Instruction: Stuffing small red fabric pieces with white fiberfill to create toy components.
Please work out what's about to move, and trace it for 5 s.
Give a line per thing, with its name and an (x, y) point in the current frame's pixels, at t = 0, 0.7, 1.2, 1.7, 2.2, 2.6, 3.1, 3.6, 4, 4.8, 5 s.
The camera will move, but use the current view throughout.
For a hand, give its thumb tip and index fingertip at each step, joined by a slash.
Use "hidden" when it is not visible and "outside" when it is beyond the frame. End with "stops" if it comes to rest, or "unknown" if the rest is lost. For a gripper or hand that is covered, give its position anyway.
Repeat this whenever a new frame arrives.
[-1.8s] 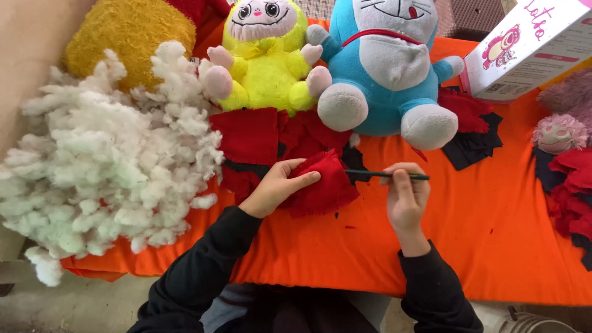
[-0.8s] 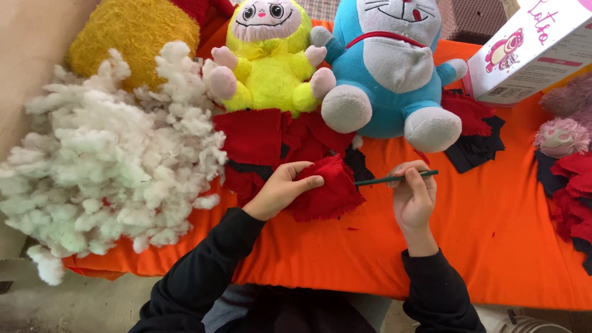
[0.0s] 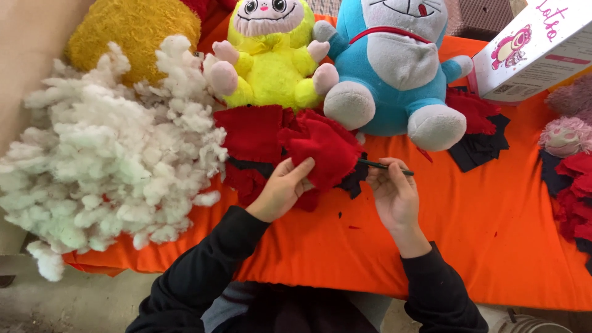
dark green pencil: (376, 165) (376, 172) (377, 176) (375, 173) (372, 173) (370, 171) (369, 176) (371, 180) (377, 174) (370, 185) (368, 187)
left hand: (313, 159)/(321, 155) (308, 154)/(318, 150) (315, 156)/(321, 152) (310, 153)/(315, 151) (313, 154)/(318, 156) (311, 154)/(319, 154) (319, 153)/(315, 167) (308, 155)/(321, 155) (313, 156)/(318, 157) stops
right hand: (394, 165)/(383, 161) (395, 169)/(383, 170) (396, 174)/(383, 174) (397, 172)/(383, 170) (388, 175)/(373, 170) (385, 174)/(371, 166) (376, 180)/(365, 171) (379, 180)/(365, 174) (387, 174)/(373, 169) (367, 185)/(358, 176) (361, 187)/(354, 178)

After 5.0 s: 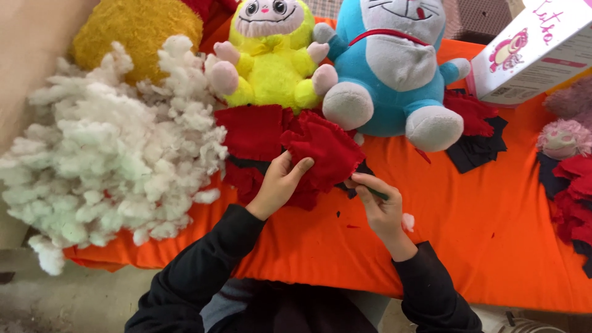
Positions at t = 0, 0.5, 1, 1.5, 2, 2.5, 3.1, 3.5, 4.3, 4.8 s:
small red fabric pouch: (323, 151) (325, 150) (325, 150) (325, 152) (320, 147) (313, 145) (306, 148) (310, 151) (314, 153) (315, 153)
dark green pencil: (364, 186) (372, 180) (379, 173) (376, 177) (382, 166) (382, 164) (379, 168) (380, 170) (387, 170) (388, 168)
left hand: (309, 156)/(314, 156) (302, 151)/(313, 162) (303, 154)/(309, 160) (308, 155)/(315, 160) (295, 153)/(300, 160) (307, 151)/(305, 155) (309, 150)/(308, 145) (310, 155)/(310, 150) (314, 156)/(313, 150) (317, 158)/(316, 150)
right hand: (358, 186)/(351, 176) (377, 179)/(365, 173) (392, 175)/(379, 170) (383, 177)/(370, 173) (403, 168)/(390, 164) (405, 167)/(393, 162) (398, 168)/(395, 167) (399, 168)/(396, 168) (402, 168)/(398, 170) (405, 167)/(401, 169)

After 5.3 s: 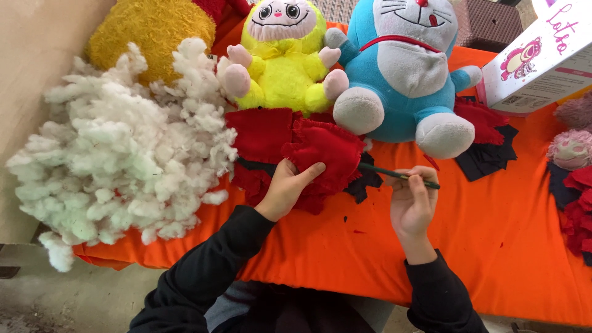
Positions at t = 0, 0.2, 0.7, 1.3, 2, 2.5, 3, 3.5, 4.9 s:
small red fabric pouch: (325, 155) (323, 156) (307, 147) (329, 166) (336, 179) (337, 183) (336, 179) (342, 184) (356, 174)
dark green pencil: (396, 175) (393, 173) (382, 192) (341, 205) stops
left hand: (326, 164)/(323, 156) (327, 163)/(324, 156) (302, 143)/(300, 140) (329, 162)/(327, 159) (339, 172)/(339, 168) (343, 180)/(343, 170) (343, 172)/(345, 171) (347, 180)/(344, 172) (348, 189)/(335, 189)
right hand: (415, 174)/(409, 175) (406, 173)/(401, 174) (406, 164)/(401, 179) (342, 194)/(345, 169) (344, 197)/(345, 186) (341, 194)/(351, 201) (349, 200)/(350, 193) (345, 196)/(347, 188) (353, 188)/(348, 184)

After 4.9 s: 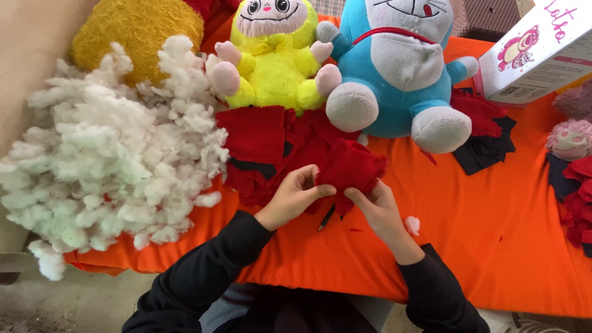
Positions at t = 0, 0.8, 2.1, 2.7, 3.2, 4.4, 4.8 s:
small red fabric pouch: (350, 172) (346, 178) (356, 181) (344, 186) (317, 167) (343, 195) (341, 192)
left hand: (342, 188)/(328, 188) (345, 200)/(332, 210) (344, 194)/(336, 197) (337, 189)/(335, 188) (309, 165)/(311, 155) (340, 201)/(348, 178) (334, 194)/(347, 177)
right hand: (348, 187)/(342, 182) (355, 191)/(344, 190) (356, 192)/(348, 184) (341, 200)/(339, 190) (344, 200)/(364, 167) (333, 204)/(345, 199) (330, 204)/(342, 195)

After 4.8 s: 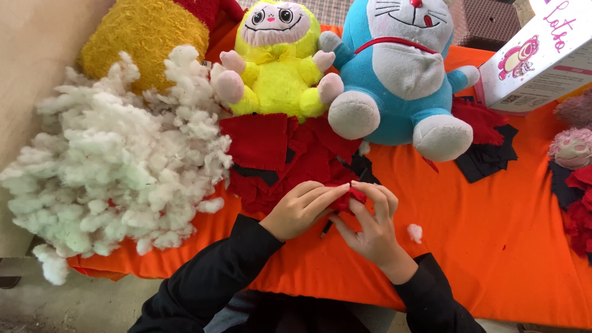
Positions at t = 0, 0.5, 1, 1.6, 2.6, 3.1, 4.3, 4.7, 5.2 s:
small red fabric pouch: (343, 199) (339, 202) (345, 208) (339, 200) (342, 202) (337, 196) (328, 187) (347, 183) (351, 183)
left hand: (337, 201)/(349, 184) (334, 207)/(354, 197) (340, 219)/(353, 195) (336, 203)/(342, 188) (345, 207)/(344, 207) (342, 196)/(343, 194) (339, 183)/(337, 176) (325, 179)/(316, 160) (333, 185)/(323, 172)
right hand: (332, 210)/(344, 202) (335, 216)/(342, 214) (335, 218)/(350, 205) (344, 210)/(352, 197) (339, 210)/(351, 207) (337, 212)/(349, 192) (342, 198)/(341, 193) (371, 184)/(362, 179) (373, 186)/(361, 184)

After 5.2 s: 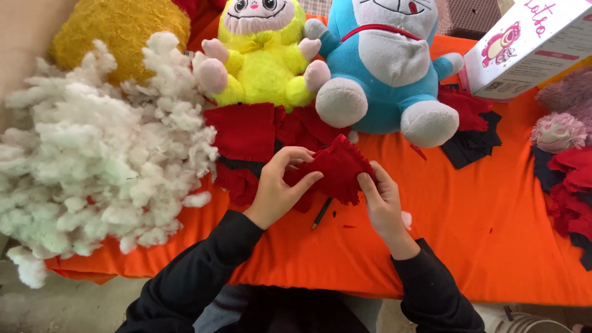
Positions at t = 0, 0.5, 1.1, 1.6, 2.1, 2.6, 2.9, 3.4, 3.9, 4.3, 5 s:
small red fabric pouch: (339, 170) (333, 175) (329, 178) (333, 175) (330, 174) (329, 187) (332, 175) (337, 169) (329, 168) (339, 167) (332, 180)
left hand: (321, 172)/(312, 159) (332, 189)/(326, 172) (323, 179)/(331, 179) (326, 183)/(334, 184) (329, 185)/(326, 172) (331, 186)/(325, 180) (331, 183)/(328, 166) (333, 185)/(331, 176) (333, 184)/(328, 169) (333, 185)/(331, 176) (336, 189)/(334, 176)
right hand: (362, 173)/(350, 171) (357, 175)/(345, 175) (347, 178)/(346, 162) (342, 184)/(345, 167) (338, 185)/(339, 175) (338, 188)/(337, 182) (341, 180)/(344, 172) (341, 181)/(341, 174) (332, 187)/(330, 181) (340, 189)/(338, 178) (338, 189)/(334, 185)

